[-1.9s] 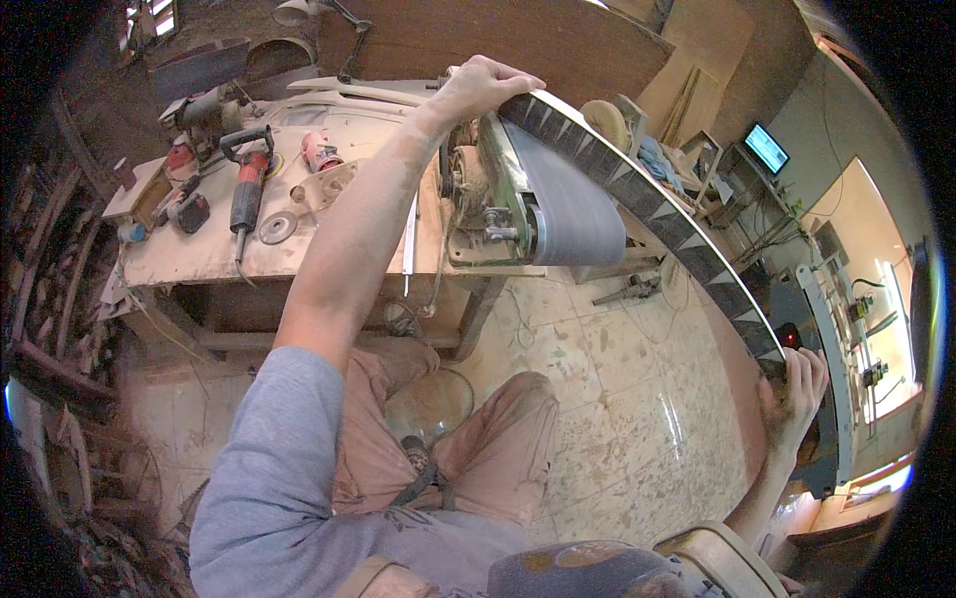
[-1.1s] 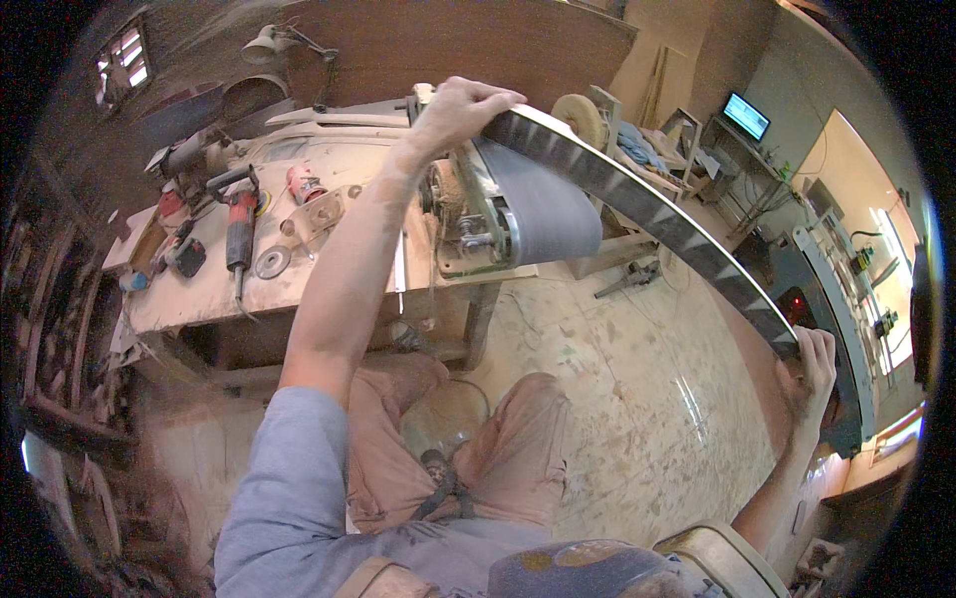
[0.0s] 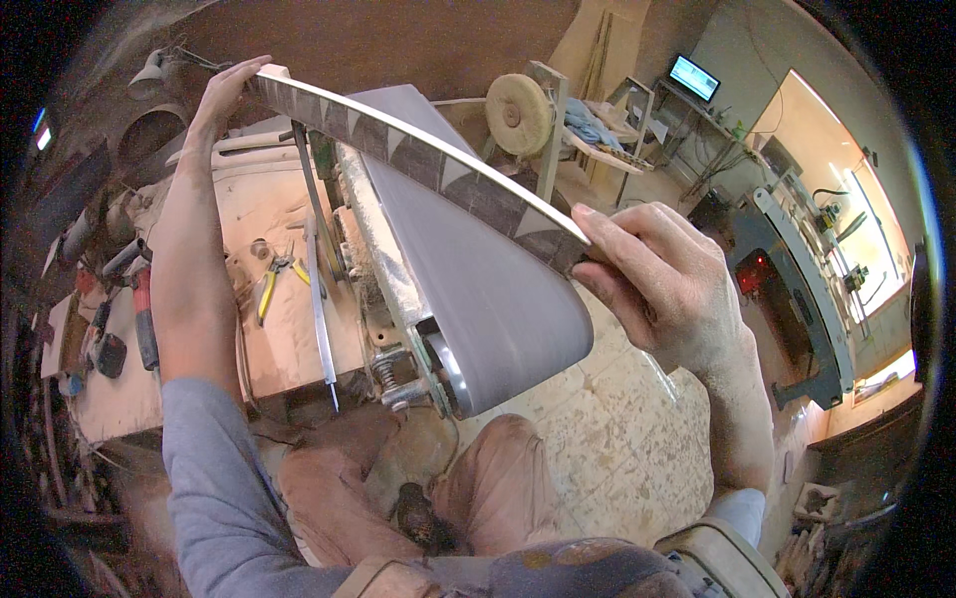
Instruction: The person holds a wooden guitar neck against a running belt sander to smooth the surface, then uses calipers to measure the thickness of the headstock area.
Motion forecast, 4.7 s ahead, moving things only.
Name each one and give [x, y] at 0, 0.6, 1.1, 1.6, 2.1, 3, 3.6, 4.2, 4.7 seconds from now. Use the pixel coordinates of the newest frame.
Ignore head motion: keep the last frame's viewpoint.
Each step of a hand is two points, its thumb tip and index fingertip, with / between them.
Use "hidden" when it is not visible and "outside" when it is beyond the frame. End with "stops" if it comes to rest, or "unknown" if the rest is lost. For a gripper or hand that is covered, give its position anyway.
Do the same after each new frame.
wooden guitar neck with dark inlaid fretboard: [426, 160] [631, 266] [631, 265] [658, 282] [557, 217] [437, 184] [283, 404] [234, 404] [202, 403]
left hand: [259, 62]/[271, 55] [403, 97]/[413, 85] [398, 94]/[401, 86] [443, 109]/[445, 99] [323, 74]/[338, 68] [113, 111]/[153, 92] [95, 247]/[126, 220] [116, 243]/[148, 210] [142, 220]/[141, 213]
right hand: [595, 278]/[589, 218] [785, 418]/[789, 388] [781, 401]/[786, 371] [798, 426]/[803, 393] [746, 375]/[747, 333] [662, 365]/[630, 334] [469, 499]/[446, 501] [386, 592]/[364, 556] outside

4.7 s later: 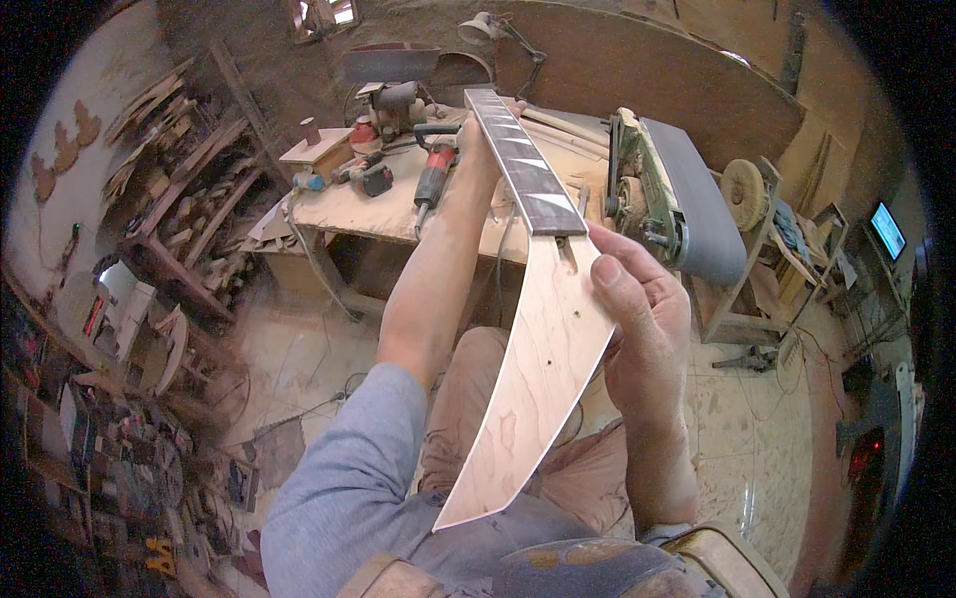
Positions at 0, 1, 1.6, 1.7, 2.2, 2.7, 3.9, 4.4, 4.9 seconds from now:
wooden guitar neck with dark inlaid fretboard: [538, 191] [550, 165] [566, 223] [572, 227] [652, 234] [780, 275] [759, 233] [720, 232] [736, 229]
left hand: [508, 107]/[505, 104] [493, 99]/[501, 99] [501, 110]/[532, 121] [512, 108]/[538, 121] [551, 96]/[577, 101] [681, 145]/[691, 131] [618, 94]/[619, 109] [602, 153]/[587, 164] [609, 175]/[617, 162]
right hand: [602, 261]/[579, 234] [635, 210]/[594, 191] [590, 343]/[597, 341] [601, 355]/[604, 353] [682, 419]/[702, 395] [832, 442]/[860, 419] [836, 384]/[851, 356] [822, 316]/[823, 292] [815, 291]/[818, 259]

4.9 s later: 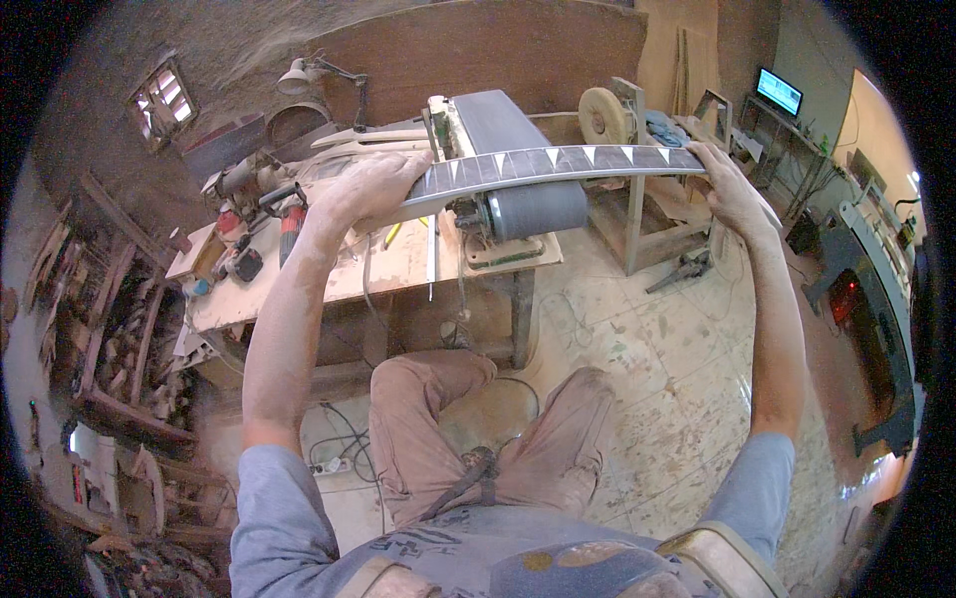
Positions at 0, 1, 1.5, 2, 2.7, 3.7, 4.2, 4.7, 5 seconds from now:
wooden guitar neck with dark inlaid fretboard: [575, 161] [574, 171] [572, 159] [578, 158] [568, 161] [536, 162] [515, 178] [496, 172] [467, 185]
left hand: [416, 175]/[424, 157] [432, 188]/[439, 183] [435, 178]/[435, 151] [425, 164]/[421, 156] [408, 163]/[392, 167] [368, 171]/[356, 178] [341, 203]/[338, 227] [303, 212]/[296, 223] [284, 218]/[285, 244]
right hand: [701, 181]/[690, 147] [701, 177]/[696, 150] [705, 159]/[692, 134] [709, 160]/[696, 134] [696, 162]/[690, 140] [666, 160]/[667, 139] [668, 185]/[646, 162] [643, 174]/[625, 147] [641, 194]/[618, 166]

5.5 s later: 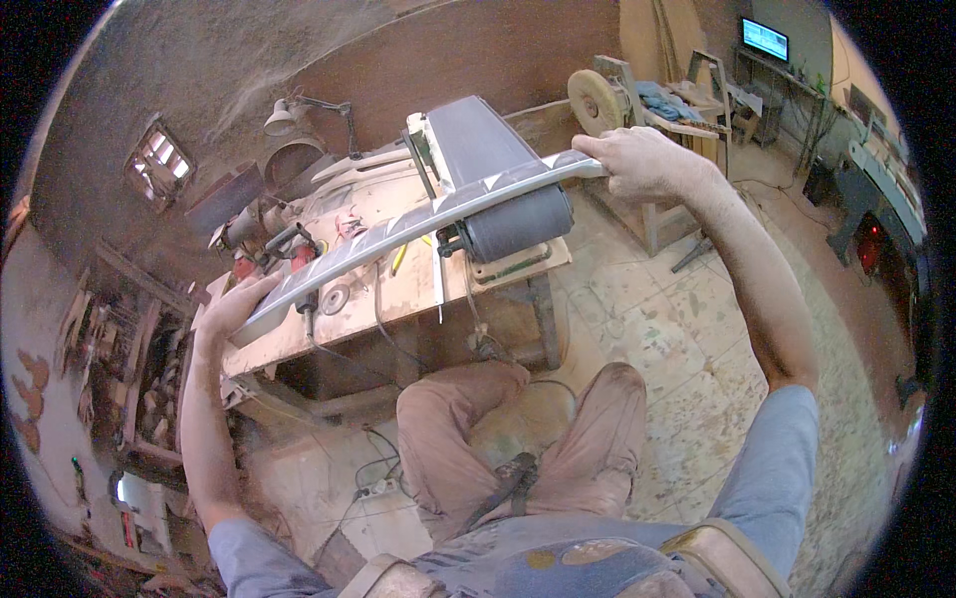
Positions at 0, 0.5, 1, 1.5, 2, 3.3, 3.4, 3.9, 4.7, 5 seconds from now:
wooden guitar neck with dark inlaid fretboard: [448, 209] [432, 202] [520, 165] [558, 172] [562, 173] [556, 162] [557, 160] [533, 173] [514, 172] [518, 182]
left hand: [272, 278]/[276, 293] [256, 270]/[255, 272] [352, 232]/[347, 201] [436, 209]/[436, 228] [440, 211]/[445, 223] [414, 203]/[415, 181] [411, 200]/[410, 179] [373, 226]/[382, 221] [352, 221]/[342, 224] [362, 246]/[359, 278]
right hand: [615, 175]/[591, 157] [592, 146]/[578, 127] [681, 136]/[664, 104] [738, 141]/[712, 122] [733, 136]/[710, 119] [721, 135]/[699, 103] [721, 134]/[700, 100] [706, 142]/[676, 114] [691, 138]/[671, 109] [706, 154]/[684, 151]

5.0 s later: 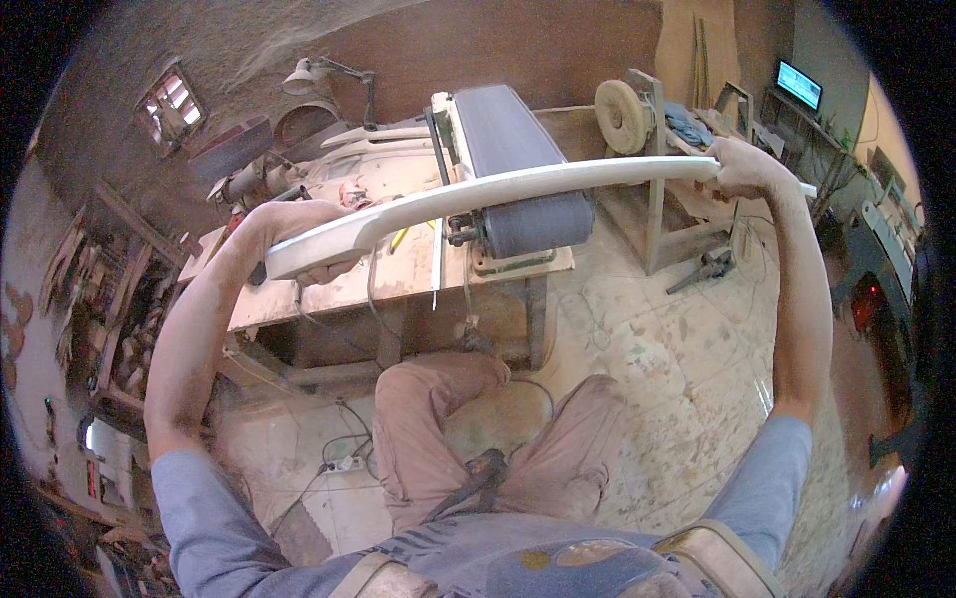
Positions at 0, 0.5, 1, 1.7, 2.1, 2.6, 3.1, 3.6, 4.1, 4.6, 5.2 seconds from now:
wooden guitar neck with dark inlaid fretboard: [538, 181] [527, 170] [517, 182] [493, 175] [480, 186] [445, 181] [448, 185] [526, 183] [629, 185] [586, 72] [443, 177]
left hand: [367, 221]/[359, 253] [339, 177]/[332, 185] [340, 228]/[343, 250] [304, 199]/[294, 212] [304, 231]/[308, 252] [271, 223]/[262, 217] [277, 223]/[285, 197] [391, 204]/[388, 230] [466, 409]/[509, 354] [651, 329]/[648, 248] [348, 161]/[372, 165]
right hand: [728, 187]/[706, 180] [706, 160]/[698, 126] [720, 193]/[700, 185] [677, 168]/[662, 133] [695, 193]/[666, 181] [640, 161]/[627, 135] [645, 168]/[627, 141] [736, 180]/[701, 151] unknown

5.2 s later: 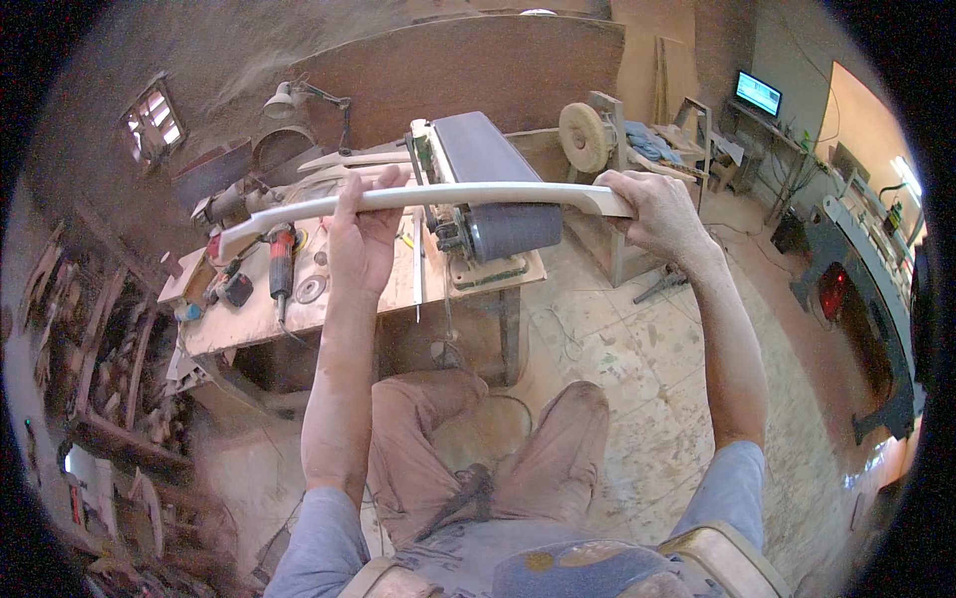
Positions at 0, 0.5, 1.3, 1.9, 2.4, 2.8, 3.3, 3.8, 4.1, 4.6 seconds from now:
wooden guitar neck with dark inlaid fretboard: [433, 194] [432, 196] [428, 215] [465, 196] [469, 206] [474, 201] [396, 240] [363, 294] [362, 289] [367, 295]
left hand: [346, 178]/[368, 183] [351, 206]/[353, 194] [337, 225]/[352, 219] [390, 213]/[409, 187] [382, 212]/[421, 205] [413, 211]/[434, 190] [290, 236]/[329, 207] [317, 284]/[366, 285] [318, 282]/[367, 267] [325, 269]/[363, 276]
right hand: [620, 221]/[606, 188] [610, 191]/[576, 149] [620, 199]/[577, 167] [645, 176]/[638, 144] [683, 207]/[658, 185] [664, 170]/[653, 141] [636, 353]/[623, 329] [507, 455]/[497, 437] [493, 455]/[491, 431] [462, 469]/[467, 409]

